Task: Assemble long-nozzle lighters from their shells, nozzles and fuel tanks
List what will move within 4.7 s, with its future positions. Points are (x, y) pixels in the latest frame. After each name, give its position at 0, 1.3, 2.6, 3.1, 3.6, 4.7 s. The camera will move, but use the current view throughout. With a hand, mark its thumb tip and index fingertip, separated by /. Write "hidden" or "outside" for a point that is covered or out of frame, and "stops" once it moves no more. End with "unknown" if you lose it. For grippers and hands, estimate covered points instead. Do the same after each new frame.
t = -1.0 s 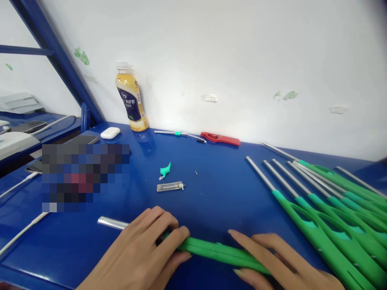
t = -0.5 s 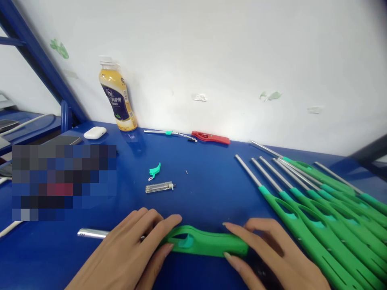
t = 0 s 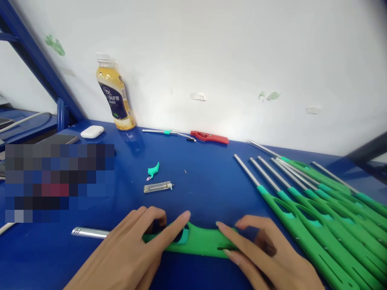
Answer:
green long-nozzle lighter: (172, 239) (155, 243) (158, 256) (154, 253) (150, 250) (145, 241)
left hand: (163, 243)/(186, 218) (170, 254)/(181, 225) (185, 259)/(194, 249) unknown
right hand: (236, 249)/(218, 226) (228, 263)/(227, 217) unknown

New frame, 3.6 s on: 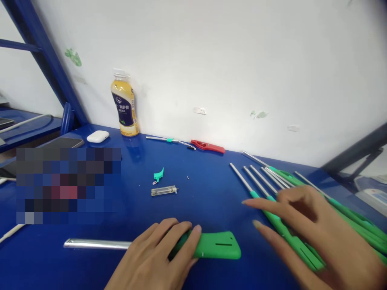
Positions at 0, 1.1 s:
green long-nozzle lighter: (163, 246) (155, 239)
left hand: (188, 254)/(200, 232) (181, 239)/(193, 221)
right hand: (263, 226)/(246, 202) (207, 191)/(222, 200)

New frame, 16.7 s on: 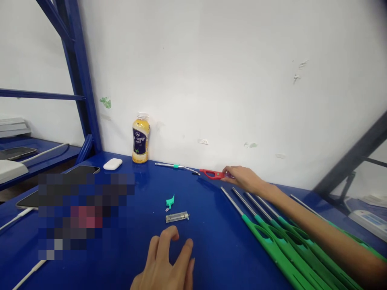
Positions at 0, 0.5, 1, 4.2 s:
red lighter shell half with sticker: (216, 174) (225, 239) (225, 206) (225, 206)
red lighter shell half with ribbed interior: (216, 176) (222, 245) (223, 247) (224, 288)
metal nozzle with teal collar and wires: (177, 167) (177, 167) (177, 167) (177, 273)
right hand: (223, 182)/(222, 174) (235, 250)/(231, 238) (231, 205)/(228, 196) outside/(237, 283)

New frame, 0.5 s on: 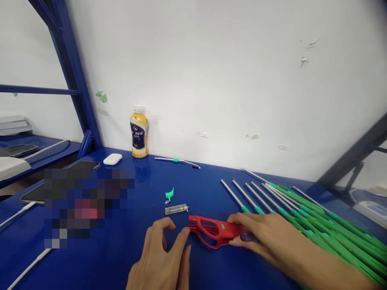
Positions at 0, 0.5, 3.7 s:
red lighter shell half with sticker: (223, 230) (224, 198) (224, 198)
red lighter shell half with ribbed interior: (221, 235) (222, 237) (222, 275)
metal nozzle with teal collar and wires: (177, 160) (177, 160) (175, 261)
right hand: (233, 240)/(230, 229) (230, 197)/(228, 188) outside/(234, 271)

